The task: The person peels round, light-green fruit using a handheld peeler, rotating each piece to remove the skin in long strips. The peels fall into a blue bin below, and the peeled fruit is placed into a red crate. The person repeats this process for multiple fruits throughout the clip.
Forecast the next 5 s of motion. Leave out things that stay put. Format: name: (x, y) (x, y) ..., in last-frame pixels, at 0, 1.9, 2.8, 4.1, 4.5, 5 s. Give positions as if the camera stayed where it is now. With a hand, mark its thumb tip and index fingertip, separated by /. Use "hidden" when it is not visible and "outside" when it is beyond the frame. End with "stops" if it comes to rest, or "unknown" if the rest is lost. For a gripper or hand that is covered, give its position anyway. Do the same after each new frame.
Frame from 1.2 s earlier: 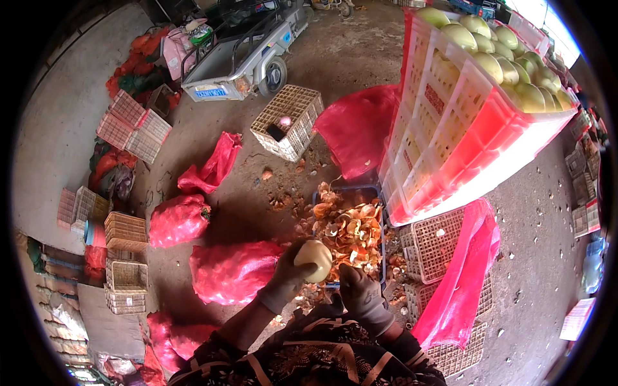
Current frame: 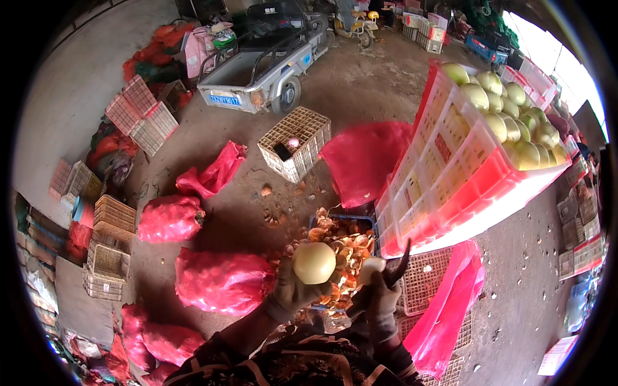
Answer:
small dark knife: (399, 268) hidden hidden (392, 324) (372, 312) (336, 271)
large onion: hidden hidden hidden hidden (288, 281) (314, 265)
left hand: (279, 256)/(322, 247) (541, 133)/(539, 114) (509, 45)/(503, 29) (287, 295)/(283, 288) (279, 279)/(288, 275) (301, 269)/(319, 255)
right hand: (369, 273)/(367, 270) (491, 209)/(491, 200) (457, 228)/(457, 219) (390, 333)/(389, 334) (370, 324)/(369, 320) (347, 277)/(340, 267)

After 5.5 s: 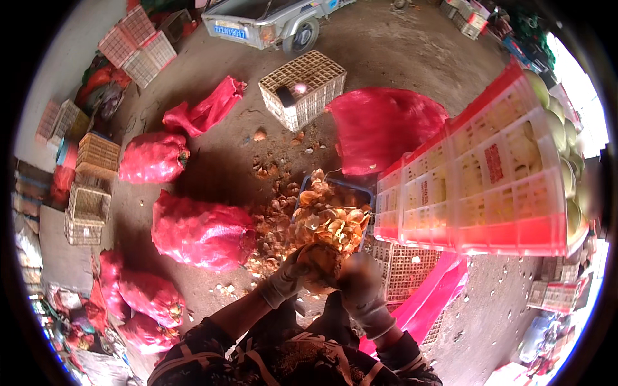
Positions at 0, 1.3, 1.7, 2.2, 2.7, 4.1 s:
small dark knife: hidden (316, 297) (325, 299) hidden hidden (325, 282)
large onion: (318, 265) (311, 282) (299, 302) (301, 304) (299, 302) (304, 268)
left hand: (306, 268)/(326, 243) (294, 298)/(321, 251) (285, 299)/(311, 276) (285, 309)/(312, 275) (282, 306)/(306, 274) (294, 285)/(311, 234)
right hand: (345, 284)/(345, 280) (332, 303)/(339, 299) (330, 300)/(332, 288) (343, 296)/(343, 292) (338, 302)/(340, 295) (322, 307)/(322, 301)

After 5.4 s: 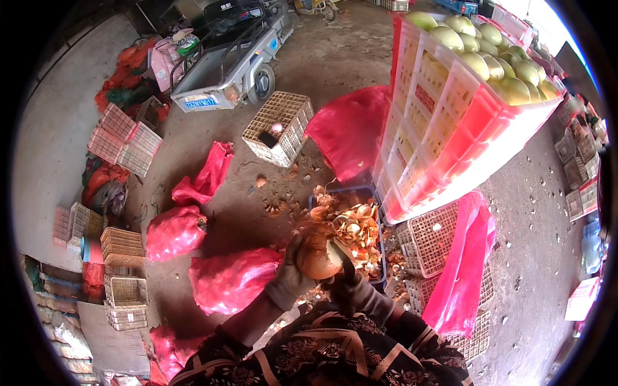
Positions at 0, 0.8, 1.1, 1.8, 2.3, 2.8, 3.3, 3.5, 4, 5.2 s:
small dark knife: hidden hidden hidden hidden hidden hidden (370, 262) (351, 270) (354, 271) (353, 228)
large onion: (320, 256) hidden hidden (330, 277) (315, 259) (314, 253) (313, 254) (313, 256) (322, 264) (331, 267)
left hand: (294, 234)/(324, 229) (300, 261)/(327, 253) (285, 248)/(318, 239) (293, 264)/(328, 253) (309, 267)/(321, 237) (325, 274)/(316, 232) (308, 260)/(318, 235) (312, 259)/(320, 236) (326, 267)/(325, 244) (331, 282)/(333, 248)
right hand: (336, 273)/(330, 266) (362, 274)/(363, 269) (343, 275)/(348, 263) (354, 274)/(361, 266) (359, 277)/(358, 271) (348, 286)/(349, 281) (371, 290)/(373, 287) (360, 290)/(363, 277) (364, 280)/(365, 276) (350, 249)/(347, 242)

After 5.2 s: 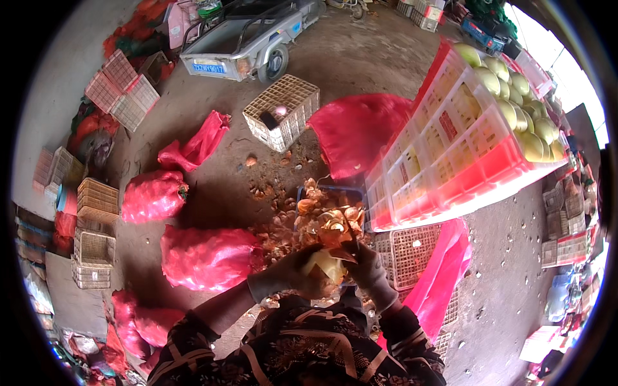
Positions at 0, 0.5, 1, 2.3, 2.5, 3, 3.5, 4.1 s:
small dark knife: (351, 233) (368, 211) (387, 186) (340, 285) (326, 285) (337, 256) (354, 247) (331, 272)
large onion: (323, 267) (337, 248) (356, 262) (293, 294) (276, 289) (288, 252) (310, 266) (326, 269)
left hand: (322, 282)/(327, 248) (328, 249)/(331, 232) (346, 265)/(357, 232) (317, 321)/(261, 258) (266, 320)/(257, 246) (264, 276)/(281, 221) (315, 284)/(294, 233) (327, 275)/(314, 241)
right hand: (344, 253)/(342, 245) (356, 235)/(360, 223) (375, 215)/(369, 215) (360, 302)/(359, 296) (357, 298)/(361, 293) (368, 269)/(357, 253) (368, 258)/(362, 240) (339, 273)/(333, 250)

